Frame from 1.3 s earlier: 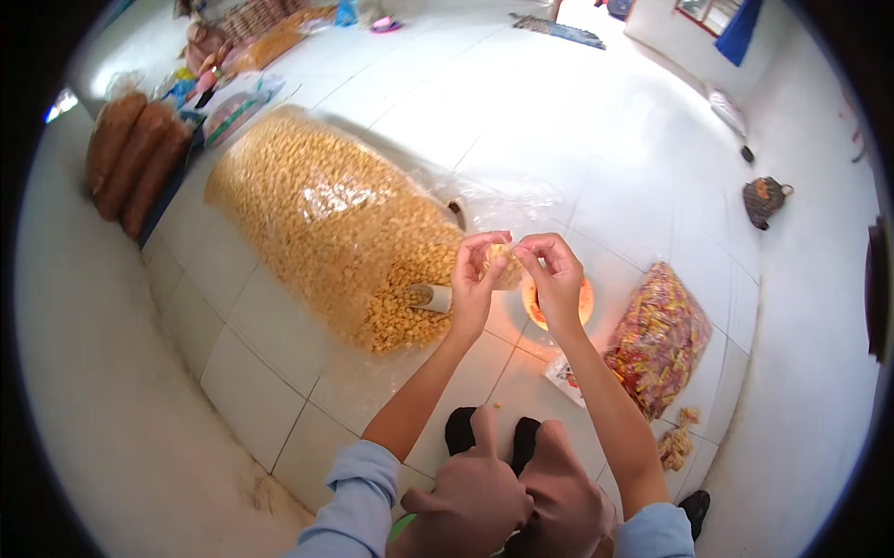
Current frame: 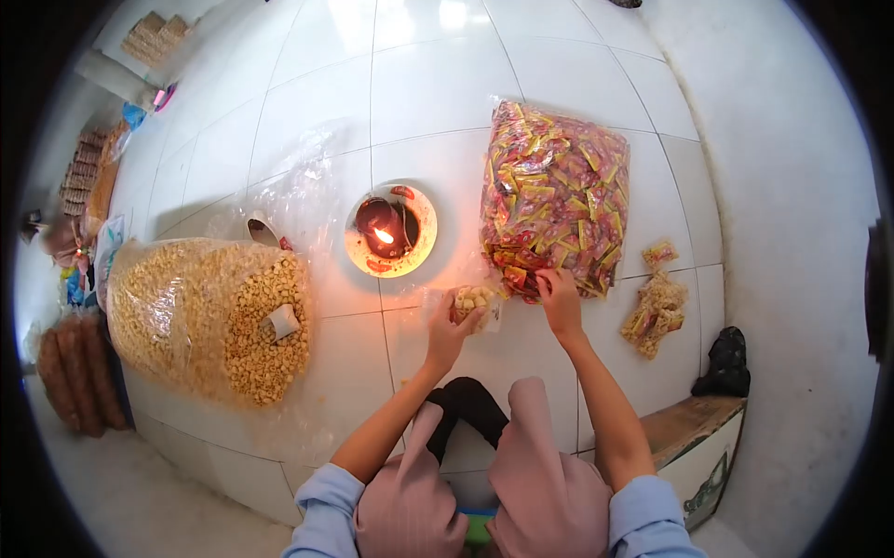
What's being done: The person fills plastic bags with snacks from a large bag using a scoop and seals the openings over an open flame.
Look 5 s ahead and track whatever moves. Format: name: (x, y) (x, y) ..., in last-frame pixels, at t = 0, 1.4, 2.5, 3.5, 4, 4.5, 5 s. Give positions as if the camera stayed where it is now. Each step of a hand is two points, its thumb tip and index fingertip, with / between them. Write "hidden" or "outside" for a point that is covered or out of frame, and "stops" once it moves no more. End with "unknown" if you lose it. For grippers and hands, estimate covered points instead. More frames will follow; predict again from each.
small clear plastic snack bag: (472, 304) (484, 282) (447, 310) (254, 377) (245, 359) (241, 353) (231, 369)
white plastic scoop: (279, 324) (279, 324) (279, 324) (274, 327) (216, 330) (205, 334) (268, 329)
red and yellow seasoning sachet: (538, 280) (476, 254) hidden hidden hidden hidden hidden
left hand: (481, 309)/(473, 293) (499, 299)/(481, 259) (459, 306)/(454, 262) (263, 369)/(249, 369) (252, 353)/(237, 355) (249, 346)/(230, 351) (236, 365)/(223, 365)
right hand: (542, 281)/(542, 270) (497, 256)/(501, 249) (450, 273)/(460, 262) (286, 338)/(266, 309) (226, 329)/(198, 308) (216, 328)/(185, 319) (281, 335)/(262, 314)

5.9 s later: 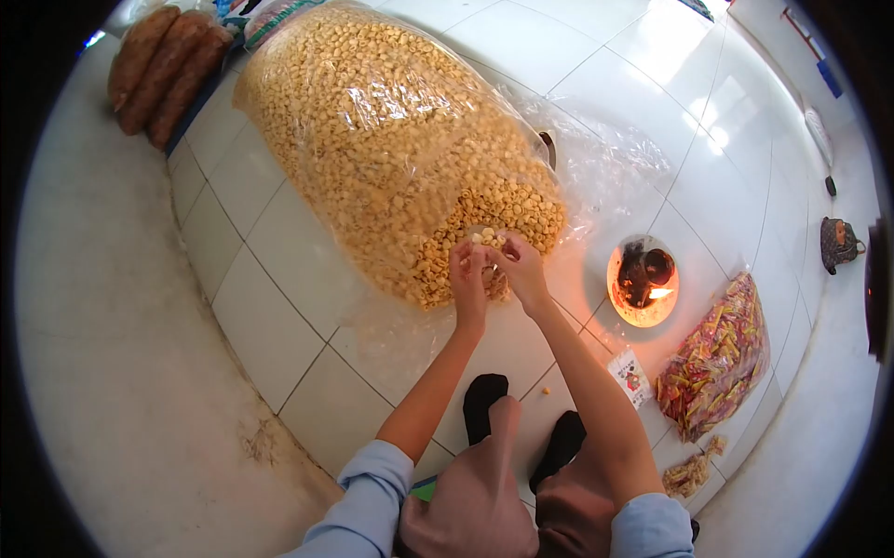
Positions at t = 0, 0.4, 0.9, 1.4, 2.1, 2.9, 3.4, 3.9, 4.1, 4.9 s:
small clear plastic snack bag: (490, 265) (488, 275) (487, 278) (487, 279) (481, 272) (485, 276) (481, 275) (583, 290) (696, 340) (763, 376)
left hand: (478, 246)/(478, 239) (469, 244)/(473, 244) (465, 242)/(471, 248) (465, 241)/(473, 250) (465, 233)/(467, 235) (480, 242)/(474, 242) (466, 239)/(465, 241) (561, 237)/(565, 238) (685, 286)/(681, 282) (771, 349)/(772, 327)
right hand: (485, 247)/(491, 234) (489, 243)/(492, 240) (485, 240)/(486, 250) (488, 238)/(488, 251) (484, 238)/(484, 242) (487, 241)/(485, 244) (481, 237)/(480, 240) (616, 260)/(620, 252) (731, 320)/(739, 309) (780, 369)/(787, 359)

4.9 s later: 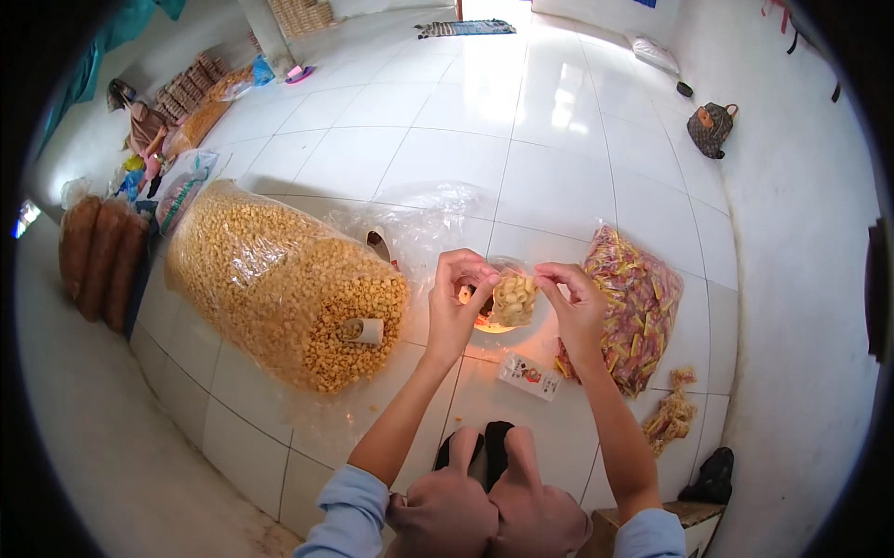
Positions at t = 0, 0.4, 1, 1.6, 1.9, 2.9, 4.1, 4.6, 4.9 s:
small clear plastic snack bag: (513, 297) (511, 301) (505, 313) (500, 339) (500, 352) (504, 351) (508, 327) (520, 341) (520, 349)
left hand: (493, 275)/(477, 261) (488, 281)/(490, 274) (482, 289)/(481, 284) (487, 299)/(486, 298) (490, 310)/(489, 311) (487, 328)/(485, 332) (486, 311)/(487, 315) (497, 316)/(497, 319) (505, 324)/(504, 329)
right hand: (540, 279)/(541, 268) (543, 284)/(545, 271) (538, 288)/(541, 282) (512, 304)/(514, 295) (509, 312)/(509, 311) (506, 324)/(504, 328) (509, 303)/(506, 305) (517, 305)/(516, 310) (517, 322)/(517, 326)

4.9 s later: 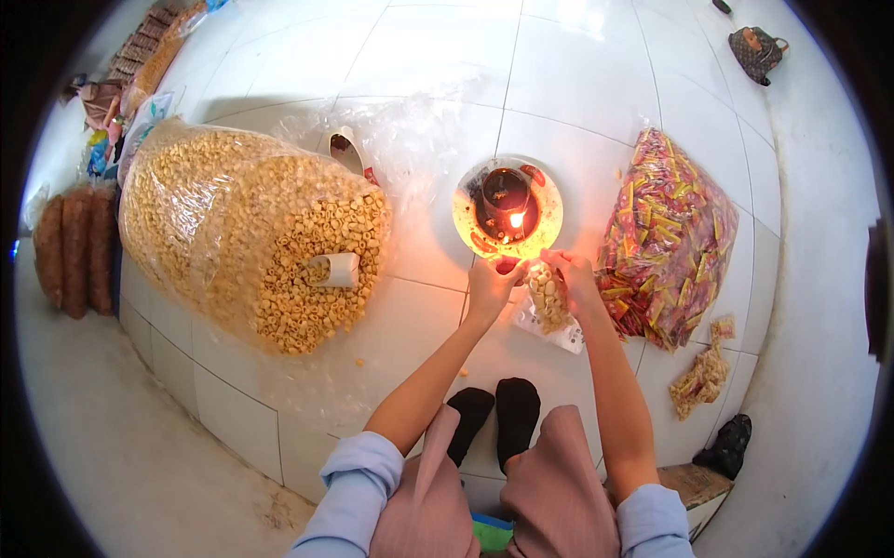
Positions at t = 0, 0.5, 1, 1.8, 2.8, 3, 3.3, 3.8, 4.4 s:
small clear plastic snack bag: (546, 296) (538, 293) (537, 283) (529, 267) (549, 291) (547, 289) (534, 284) (531, 266) (534, 262)
left hand: (526, 262)/(524, 266) (517, 260)/(515, 263) (505, 256)/(505, 256) (491, 241)/(492, 242) (524, 255)/(522, 255) (523, 253)/(521, 254) (511, 249)/(511, 249) (496, 243)/(481, 238) (500, 238)/(476, 236)
right hand: (543, 256)/(541, 260) (544, 256)/(539, 260) (541, 243)/(539, 242) (534, 232)/(528, 230) (544, 246)/(542, 247) (556, 244)/(553, 244) (556, 244)/(550, 241) (537, 231)/(534, 228) (546, 226)/(543, 225)

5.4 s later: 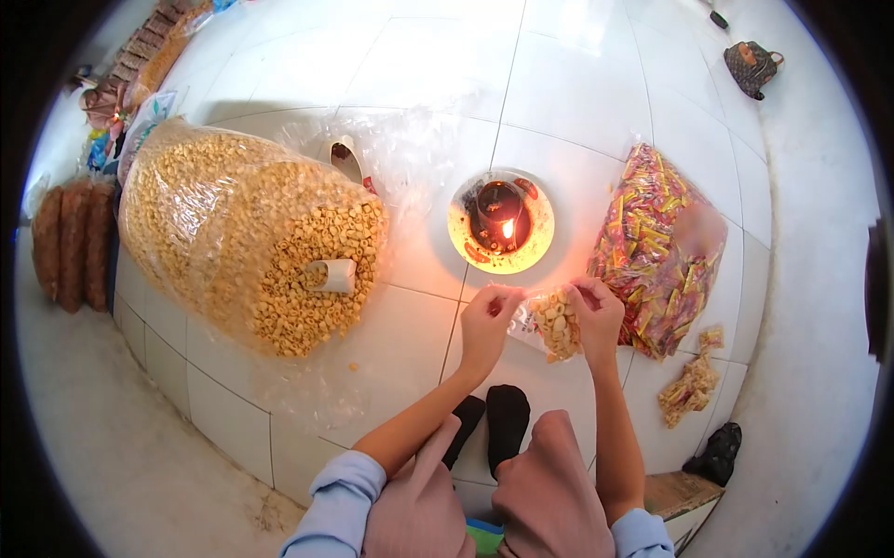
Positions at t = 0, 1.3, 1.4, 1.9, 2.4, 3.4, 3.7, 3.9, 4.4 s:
small clear plastic snack bag: (553, 324) (764, 429) (744, 432) (688, 391) (678, 388) stops
left hand: (518, 297)/(511, 284) (767, 436)/(776, 386) (762, 424)/(756, 400) (687, 390)/(689, 375) (667, 376)/(673, 369) (509, 316)/(506, 307) (514, 316)/(505, 311) (508, 313)/(499, 312) (471, 302)/(466, 306)
right hand: (570, 287)/(570, 283) (797, 432)/(796, 415) (767, 440)/(767, 418) (692, 391)/(709, 388) (666, 392)/(664, 397) (513, 334)/(525, 309) stops

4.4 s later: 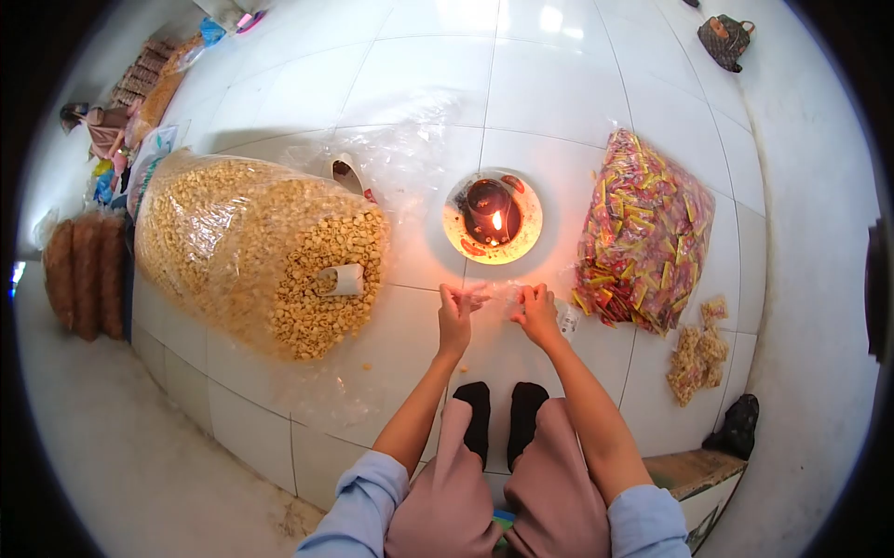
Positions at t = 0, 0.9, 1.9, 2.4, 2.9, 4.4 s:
white plastic scoop: (341, 280) (341, 280) (341, 280) (337, 281) (334, 282) (293, 230)
small clear plastic snack bag: (499, 297) (396, 336) (171, 366) (294, 305) (300, 337) (281, 270)
left hand: (468, 288)/(464, 293) (297, 349)/(240, 292) (164, 365)/(162, 350) (310, 311)/(270, 284) (312, 326)/(301, 329) (291, 268)/(258, 255)
right hand: (513, 318)/(523, 298) (470, 289)/(506, 253) (144, 346)/(147, 330) (298, 293)/(294, 289) (341, 298)/(332, 266) (299, 245)/(271, 207)

